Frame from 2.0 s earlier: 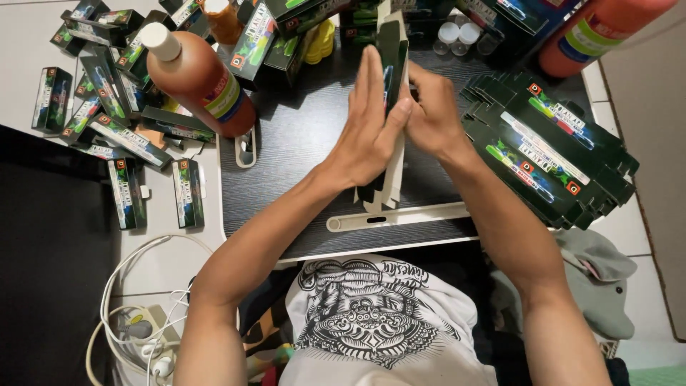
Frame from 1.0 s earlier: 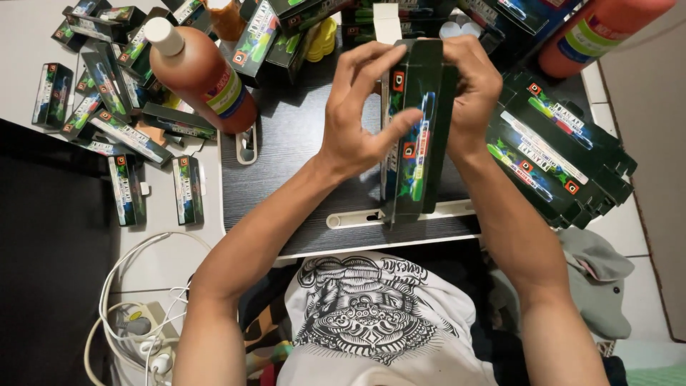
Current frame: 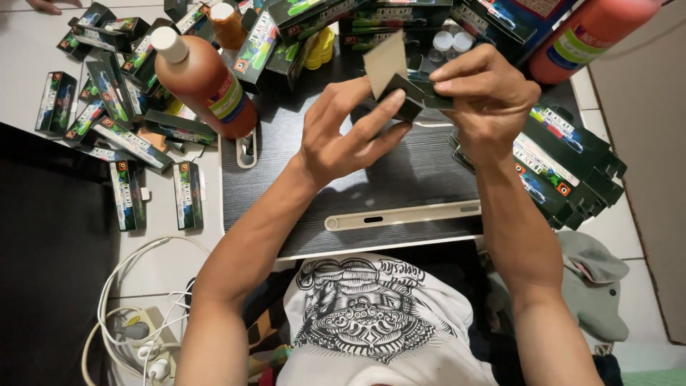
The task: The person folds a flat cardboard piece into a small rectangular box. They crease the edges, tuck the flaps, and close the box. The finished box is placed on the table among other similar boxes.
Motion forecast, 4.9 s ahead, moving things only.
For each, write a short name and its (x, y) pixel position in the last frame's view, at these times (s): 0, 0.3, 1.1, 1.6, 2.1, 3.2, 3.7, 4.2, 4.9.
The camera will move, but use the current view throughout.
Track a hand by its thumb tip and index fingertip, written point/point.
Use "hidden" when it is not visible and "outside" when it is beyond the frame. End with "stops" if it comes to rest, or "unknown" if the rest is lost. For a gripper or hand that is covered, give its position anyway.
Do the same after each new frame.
dark green printed cardboard box: (399, 88) (399, 94) (395, 87) (395, 85) (397, 81) (398, 85) (397, 90) (419, 102) (422, 67)
left hand: (404, 113)/(401, 99) (405, 118)/(398, 104) (403, 111)/(392, 90) (403, 108)/(393, 88) (407, 108)/(398, 81) (412, 116)/(402, 77) (411, 118)/(397, 99) (410, 120)/(406, 107) (404, 119)/(405, 120)
right hand: (434, 95)/(442, 90) (432, 103)/(441, 94) (429, 101)/(434, 89) (421, 108)/(425, 91) (429, 105)/(428, 86) (414, 108)/(419, 92) (411, 104)/(425, 89) (460, 113)/(443, 90) (419, 152)/(450, 127)

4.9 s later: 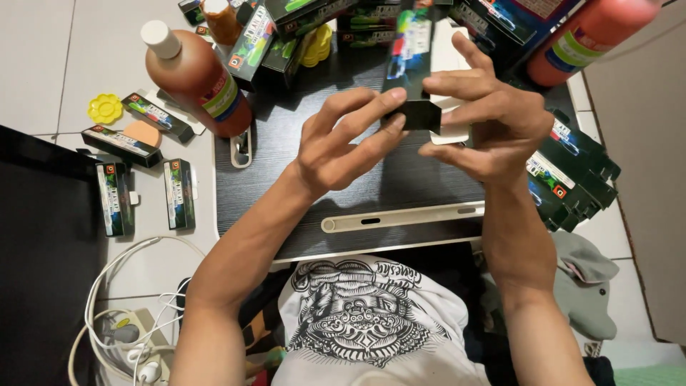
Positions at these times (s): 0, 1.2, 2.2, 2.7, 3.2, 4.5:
dark green printed cardboard box: (420, 66) (413, 49) (409, 51) (408, 51) (434, 53) (423, 61)
left hand: (401, 119)/(403, 121) (399, 111)/(397, 116) (399, 110)/(408, 115) (392, 105)/(409, 114) (413, 130)/(397, 91) (410, 115)/(412, 113)
right hand: (417, 153)/(448, 129) (405, 112)/(415, 111) (421, 108)/(432, 94) (407, 120)/(422, 105) (420, 118)/(428, 107) (413, 108)/(420, 116)

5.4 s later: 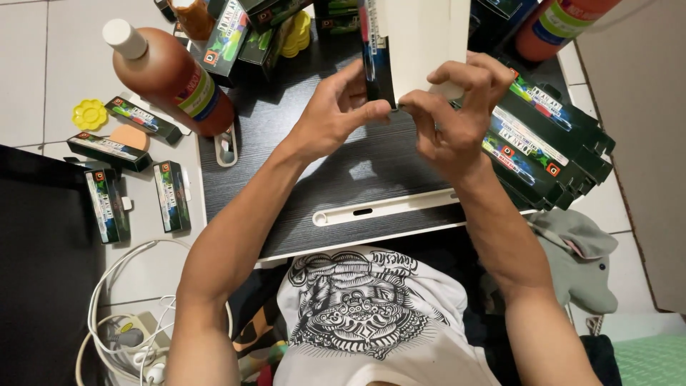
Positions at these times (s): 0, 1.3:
dark green printed cardboard box: (409, 48) (385, 32)
left hand: (391, 114)/(395, 72) (377, 90)/(368, 69)
right hand: (401, 96)/(403, 102) (390, 97)/(388, 90)

